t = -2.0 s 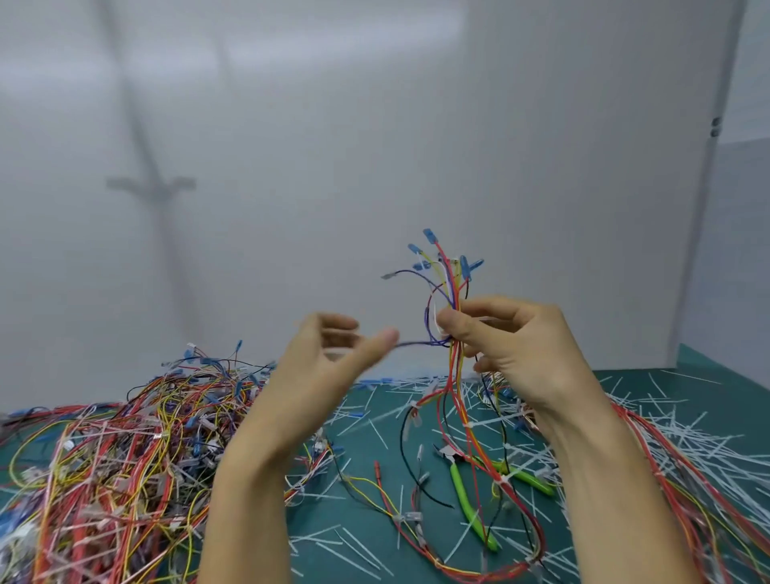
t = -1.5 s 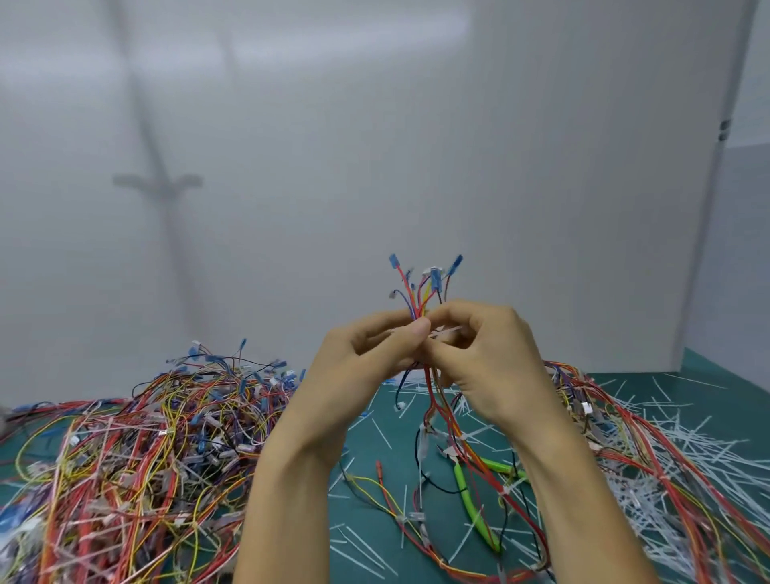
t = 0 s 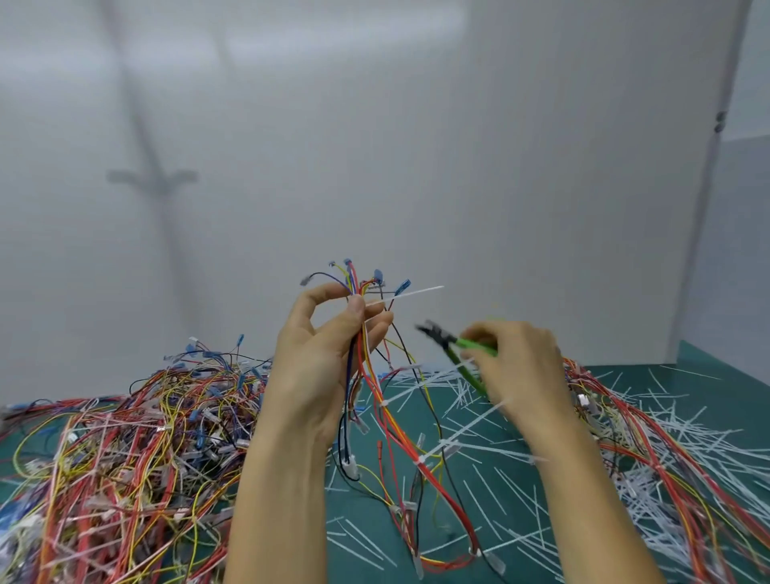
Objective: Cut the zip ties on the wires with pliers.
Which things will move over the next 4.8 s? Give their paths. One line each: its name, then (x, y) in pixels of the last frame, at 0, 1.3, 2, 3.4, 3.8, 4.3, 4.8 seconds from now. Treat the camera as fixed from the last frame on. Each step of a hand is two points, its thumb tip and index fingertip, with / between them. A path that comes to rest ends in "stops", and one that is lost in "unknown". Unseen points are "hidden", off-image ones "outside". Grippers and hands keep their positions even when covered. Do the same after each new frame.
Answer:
multicolored wire bundle: (373, 385) (396, 370) (413, 365) (400, 374) (419, 369) (462, 360) (455, 360)
green-handled cutting pliers: (463, 355) (448, 382) (463, 382) (464, 346) (456, 342) (496, 317) (488, 317)
left hand: (361, 297)/(354, 289) (377, 310)/(374, 300) (396, 308)/(393, 297) (375, 296)/(375, 288) (385, 297)/(376, 294) (425, 339)/(439, 354) (444, 317)/(448, 340)
right hand: (458, 347)/(458, 333) (399, 329)/(416, 378) (417, 322)/(434, 382) (409, 346)/(423, 359) (400, 360)/(416, 351) (446, 318)/(453, 316) (435, 311)/(442, 310)

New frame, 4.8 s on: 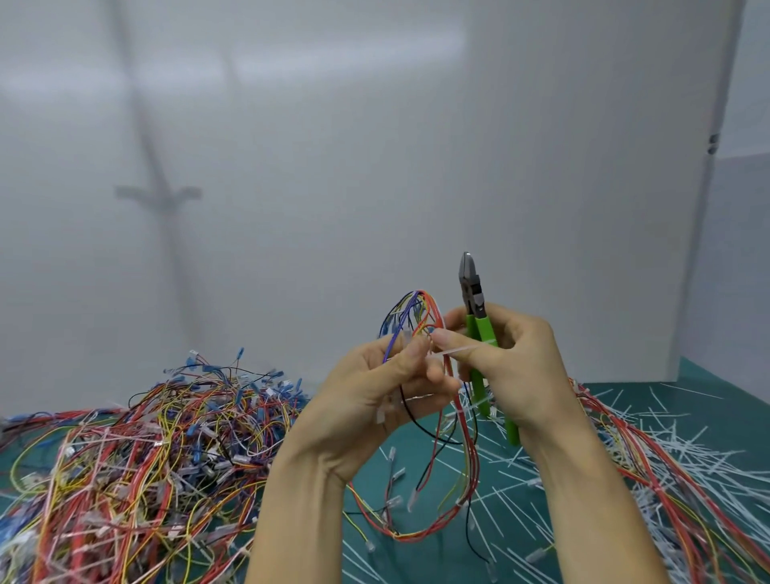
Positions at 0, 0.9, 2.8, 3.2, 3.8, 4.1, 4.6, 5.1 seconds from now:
multicolored wire bundle: (450, 379) (450, 379) (413, 379) (401, 385) (411, 382) stops
green-handled cutting pliers: (482, 337) (487, 333) (457, 347) (496, 335) (457, 390) (460, 390) (457, 392) (462, 372)
left hand: (438, 338)/(443, 360) (397, 345)/(416, 364) (390, 324)/(412, 314) (375, 328)/(388, 317) (375, 322)/(385, 311) (378, 317)/(390, 304) (384, 317)/(398, 302) (383, 310)/(395, 304)
right hand: (431, 330)/(438, 329) (437, 325)/(444, 325) (416, 335)/(402, 324) (484, 285)/(461, 311) (410, 339)/(409, 378) (413, 339)/(409, 375) (407, 337)/(414, 380) (429, 315)/(423, 363)

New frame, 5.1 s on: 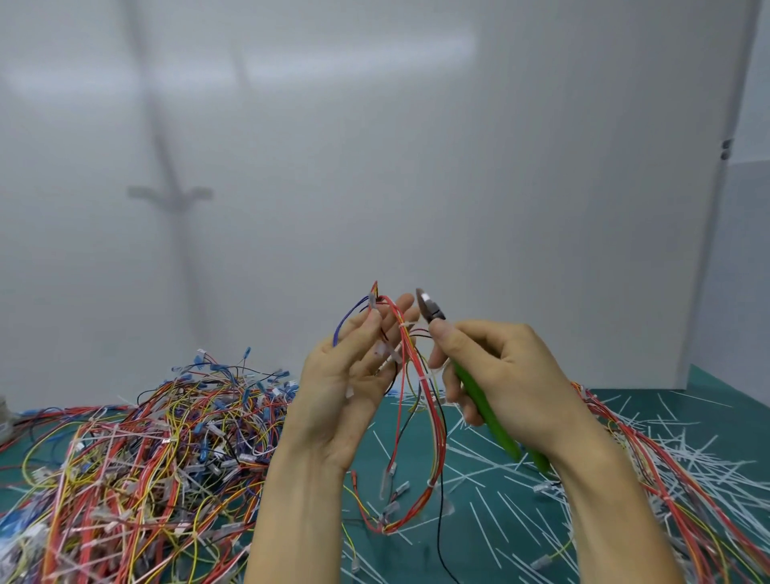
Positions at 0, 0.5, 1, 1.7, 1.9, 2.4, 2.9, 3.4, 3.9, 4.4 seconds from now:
multicolored wire bundle: (422, 383) (411, 389) (417, 389) (420, 388) (418, 388) (386, 390) (396, 384) (408, 386) (435, 383) (445, 388)
green-handled cutting pliers: (470, 376) (495, 377) (470, 408) (473, 407) (474, 400) (479, 366) (465, 363) (470, 365) (491, 356) (498, 349)
left hand: (391, 312)/(404, 307) (398, 334)/(389, 331) (398, 337)/(379, 322) (404, 336)/(386, 314) (402, 332)/(379, 317) (385, 344)/(373, 324) (398, 330)/(393, 308) (406, 336)/(380, 306) (367, 314)/(382, 331) (432, 329)/(432, 373)
right hand: (438, 318)/(431, 366) (450, 313)/(448, 347) (421, 354)/(429, 405) (417, 351)/(438, 405) (424, 342)/(440, 391) (430, 360)/(445, 363) (407, 373)/(434, 355) (404, 381)/(425, 354) (427, 370)/(458, 349) (434, 351)/(469, 338)

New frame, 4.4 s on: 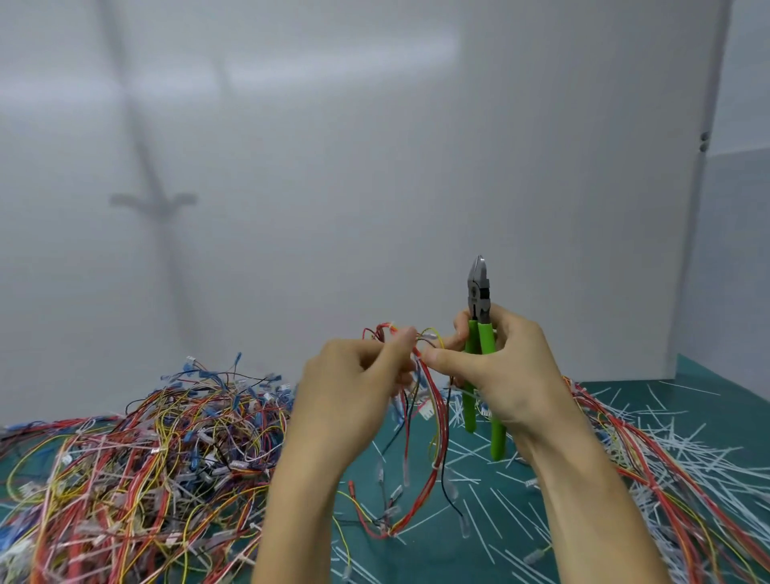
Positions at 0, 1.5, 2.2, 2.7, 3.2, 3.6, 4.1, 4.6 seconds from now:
multicolored wire bundle: (431, 388) (410, 386) (411, 386) (384, 387) (366, 385) (367, 391) (344, 399) (334, 402)
green-handled cutting pliers: (482, 347) (470, 413) (464, 418) (472, 385) (441, 393) (460, 361) (457, 386) (452, 412)
left hand: (416, 329)/(418, 373) (383, 319)/(408, 323) (387, 324)/(414, 326) (380, 328)/(389, 336) (354, 321)/(357, 327) (392, 334)/(371, 340) (365, 324)/(340, 327) (355, 313)/(351, 326)
right hand: (419, 351)/(453, 337) (405, 356)/(431, 415) (403, 352)/(424, 418) (419, 336)/(433, 378) (390, 405)/(400, 406) (417, 345)/(418, 359) (409, 329)/(409, 374) (396, 354)/(404, 408)

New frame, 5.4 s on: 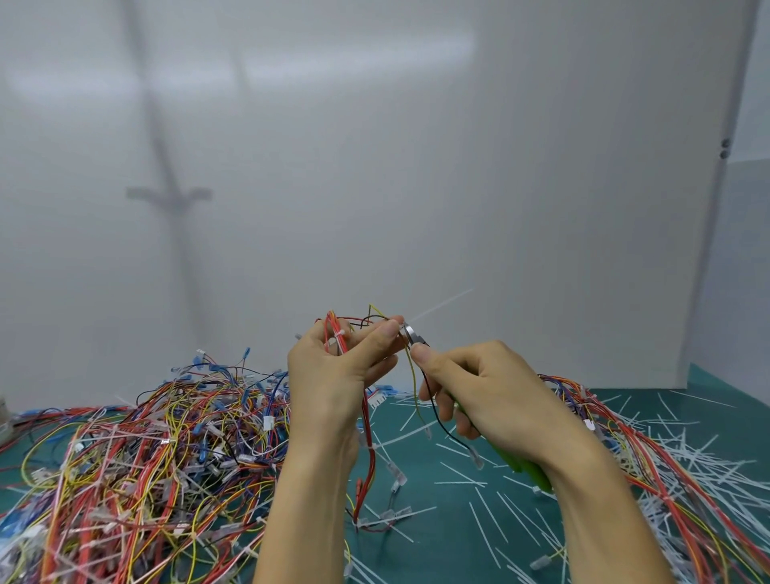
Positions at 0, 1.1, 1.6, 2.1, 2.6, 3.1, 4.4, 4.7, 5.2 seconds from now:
multicolored wire bundle: (363, 397) (367, 395) (387, 392) (389, 393) (411, 392) (409, 386) (388, 399) stops
green-handled cutting pliers: (469, 405) (469, 403) (458, 383) (449, 394) (458, 386) (460, 374) (463, 417) (462, 416) (458, 395)
left hand: (402, 322)/(390, 331) (394, 323)/(374, 325) (355, 321)/(373, 320) (387, 331)/(410, 327) (420, 320)/(416, 354) (444, 397)/(439, 347) (384, 344)/(361, 332) (385, 345)/(362, 331) (386, 342)/(356, 321)
right hand: (414, 337)/(424, 399) (415, 333)/(430, 401) (394, 380)/(408, 388) (392, 384)/(391, 392) (406, 369)/(404, 376) (413, 354)/(415, 361) (399, 354)/(425, 410) (397, 351)/(424, 410) (405, 333)/(415, 383)

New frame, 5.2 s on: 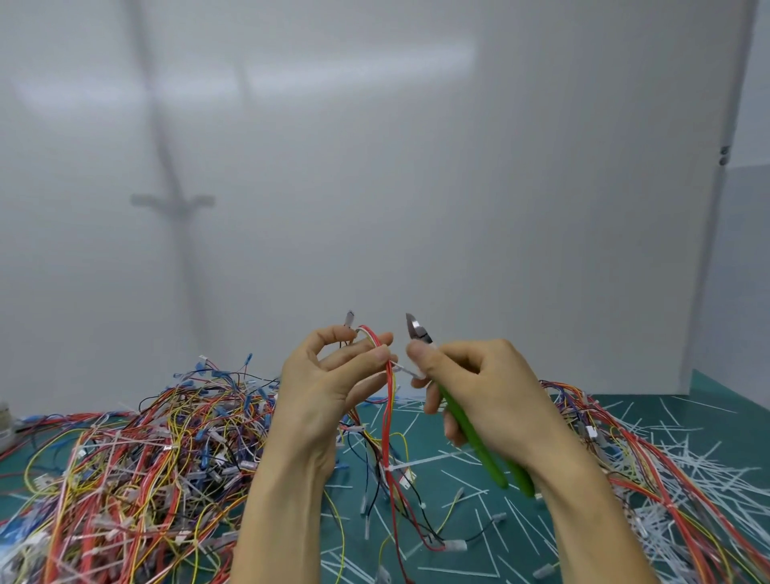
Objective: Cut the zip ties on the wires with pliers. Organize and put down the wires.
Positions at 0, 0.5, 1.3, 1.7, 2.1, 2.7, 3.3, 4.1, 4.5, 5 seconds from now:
multicolored wire bundle: (387, 407) (390, 400) (396, 383) (396, 380) (400, 379) (405, 380) (365, 404) (362, 420) (417, 379) (458, 401)
green-handled cutting pliers: (460, 402) (450, 404) (474, 393) (462, 429) (467, 433) (467, 428) (482, 466) (464, 496) (459, 511) (459, 511)
left hand: (388, 348)/(358, 328) (361, 334)/(335, 329) (386, 353)/(370, 329) (382, 349)/(364, 329) (388, 352)/(370, 329) (398, 354)/(382, 327) (377, 370)/(353, 325) (353, 397)/(386, 338) (380, 408)/(450, 384) (373, 412)/(417, 414)
right hand: (407, 340)/(417, 390) (393, 419)/(403, 415) (427, 326)/(439, 365) (397, 369)/(426, 422) (400, 369)/(429, 423) (404, 367)/(435, 422) (427, 441)/(450, 457) (413, 456)/(435, 451) (431, 347)/(388, 384) (442, 366)/(424, 346)

